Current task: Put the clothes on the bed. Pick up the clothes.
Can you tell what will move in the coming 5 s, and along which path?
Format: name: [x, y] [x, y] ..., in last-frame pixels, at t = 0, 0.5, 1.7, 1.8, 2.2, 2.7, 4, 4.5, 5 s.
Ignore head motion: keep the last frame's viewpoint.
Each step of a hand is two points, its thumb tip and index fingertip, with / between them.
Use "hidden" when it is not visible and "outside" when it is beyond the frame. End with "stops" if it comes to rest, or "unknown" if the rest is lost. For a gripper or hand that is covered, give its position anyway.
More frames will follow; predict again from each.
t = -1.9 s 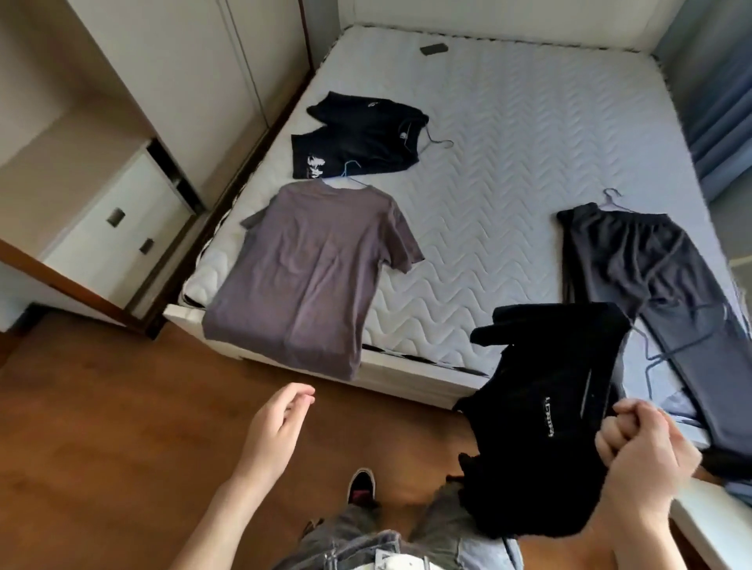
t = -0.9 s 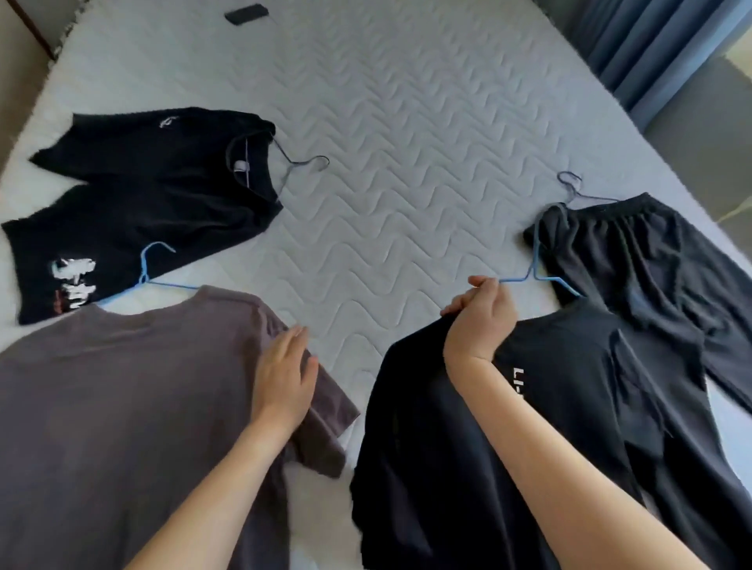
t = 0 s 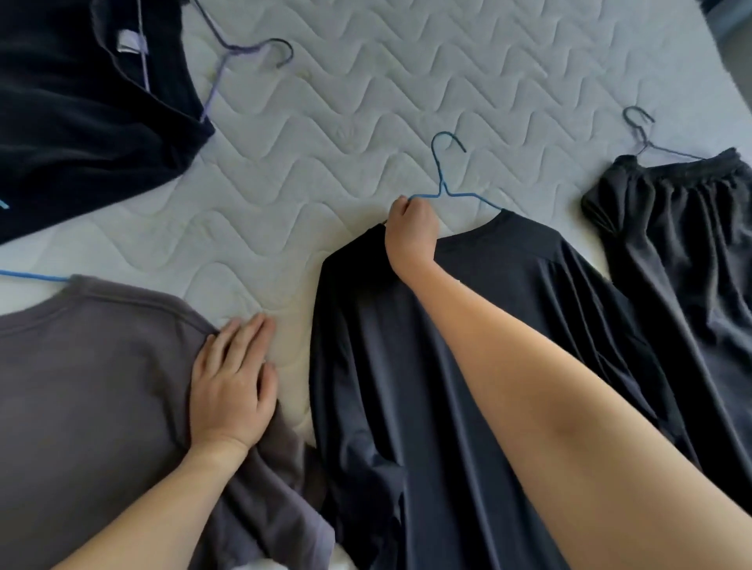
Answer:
black T-shirt on blue hanger: [470, 411] [453, 400] [395, 455] stops
mauve T-shirt on blue hanger: [94, 435] [94, 435] [94, 435] [94, 435] [143, 438] [106, 491] outside outside [288, 466]
left hand: [263, 361]/[265, 323] [260, 362]/[263, 321] outside outside outside outside unknown
right hand: [404, 201]/[398, 218] [396, 207]/[394, 204] [238, 462]/[236, 435] [220, 435]/[217, 408] [231, 344]/[243, 311] [203, 332]/[206, 324] unknown

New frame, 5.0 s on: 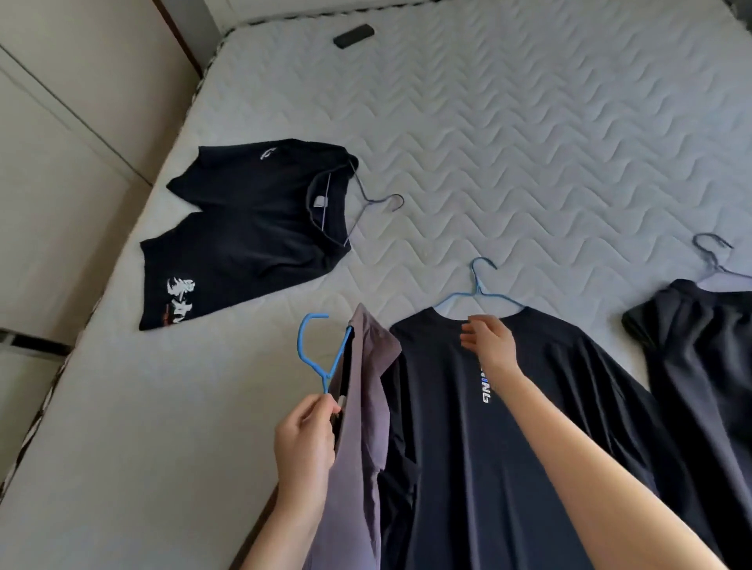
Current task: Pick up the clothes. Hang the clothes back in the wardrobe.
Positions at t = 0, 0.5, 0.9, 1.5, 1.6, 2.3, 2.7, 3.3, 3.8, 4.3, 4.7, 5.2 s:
black T-shirt on blue hanger: [505, 452] [507, 443] [549, 471] outside outside outside outside outside outside outside outside outside
mauve T-shirt on blue hanger: [353, 470] [361, 449] [323, 504] hidden hidden hidden hidden hidden outside outside outside outside
left hand: [330, 402]/[328, 428] [330, 407]/[337, 422] [231, 496]/[244, 521] unknown
right hand: [475, 327]/[465, 323] [452, 303]/[443, 299] [477, 397]/[462, 413] unknown

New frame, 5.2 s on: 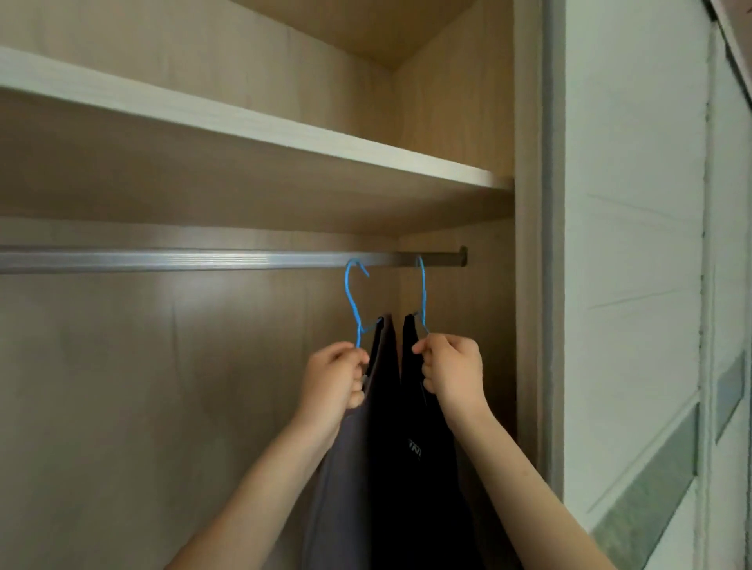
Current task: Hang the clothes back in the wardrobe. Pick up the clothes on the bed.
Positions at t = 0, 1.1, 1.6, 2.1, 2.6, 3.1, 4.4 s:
black T-shirt on blue hanger: [429, 470] [421, 426] [433, 460] [496, 454] [496, 454] hidden hidden
mauve T-shirt on blue hanger: [347, 476] [367, 426] [388, 505] [435, 515] [435, 515] hidden hidden
left hand: [359, 358]/[365, 363] [380, 316]/[384, 316] [393, 312]/[390, 316] outside outside outside unknown
right hand: [431, 343]/[416, 353] [405, 312]/[402, 313] [410, 316]/[405, 313] outside unknown

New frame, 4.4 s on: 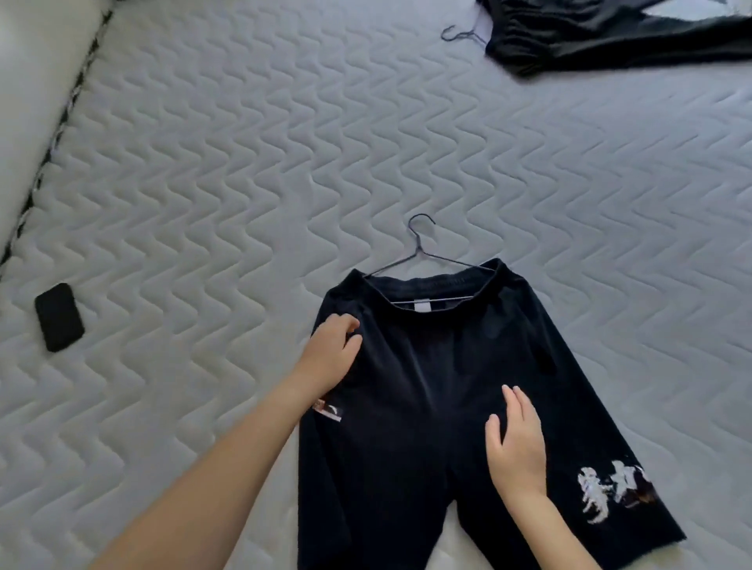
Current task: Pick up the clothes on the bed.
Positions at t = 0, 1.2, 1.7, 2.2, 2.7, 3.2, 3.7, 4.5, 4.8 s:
dark printed shorts on purple hanger: [441, 405] [467, 446] outside outside outside outside outside outside outside
left hand: [356, 337]/[357, 331] [409, 360]/[410, 373] unknown
right hand: [494, 419]/[505, 390] [590, 484]/[577, 462] unknown

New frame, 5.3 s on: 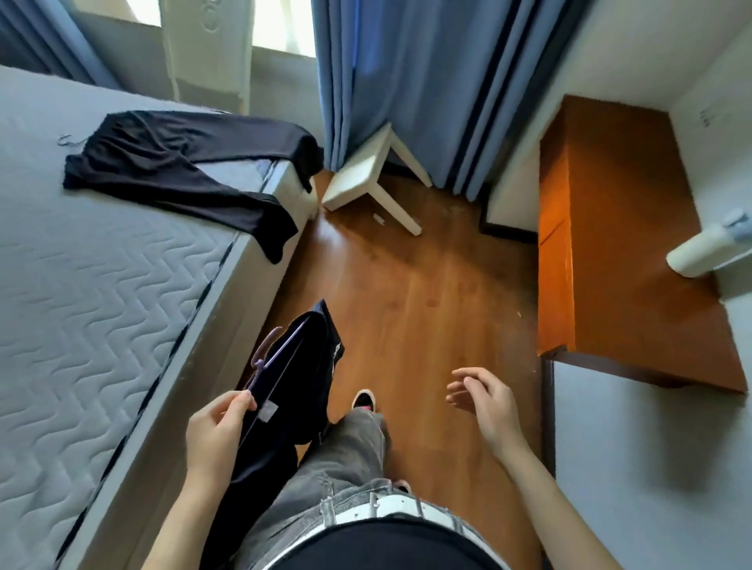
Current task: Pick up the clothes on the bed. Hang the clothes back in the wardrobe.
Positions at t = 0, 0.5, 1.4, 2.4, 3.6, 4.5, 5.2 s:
dark printed shorts on purple hanger: [282, 411] [296, 213] [243, 125] [51, 120] [59, 152] [289, 156] [395, 363]
dark trousers on purple hanger: [176, 165] [176, 165] [176, 165] [176, 165] [138, 117] [202, 112] [132, 388]
left hand: [250, 396]/[261, 412] [276, 210]/[283, 215] [222, 140]/[237, 140] [37, 126]/[39, 114] [44, 164]/[50, 157] [281, 173]/[288, 158] [422, 372]/[413, 362]
right hand: [469, 381]/[452, 380] [447, 215]/[436, 216] [294, 85]/[289, 89] [70, 78]/[61, 81] [70, 108]/[77, 110] [132, 77]/[166, 69] [3, 437]/[54, 395]

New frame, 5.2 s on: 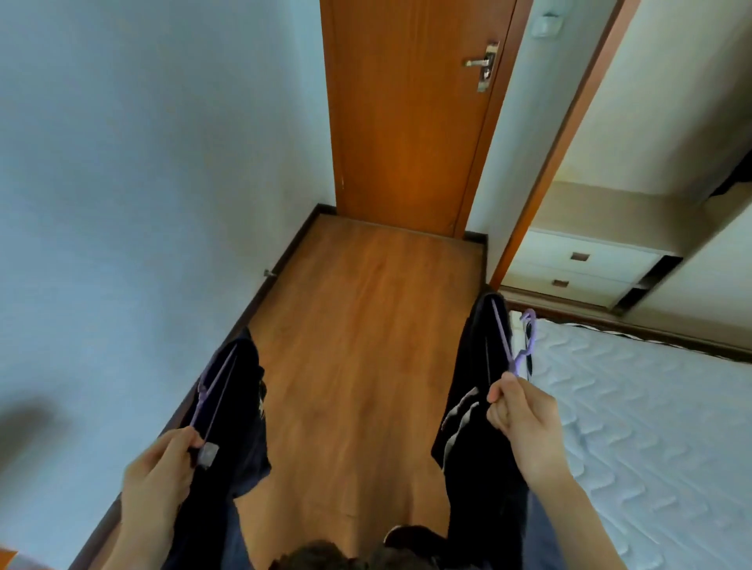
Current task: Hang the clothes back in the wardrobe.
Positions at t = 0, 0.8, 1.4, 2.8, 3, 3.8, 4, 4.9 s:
dark printed shorts on purple hanger: [223, 452] [379, 231] [509, 177] [733, 3] outside [699, 4] outside outside
dark trousers on purple hanger: [482, 452] [513, 279] [579, 211] outside outside outside outside outside
left hand: [199, 437]/[204, 449] [396, 181]/[391, 189] [525, 124]/[519, 130] outside outside outside outside outside
right hand: [508, 376]/[496, 406] [546, 215]/[534, 223] [627, 140]/[613, 151] outside outside outside outside outside

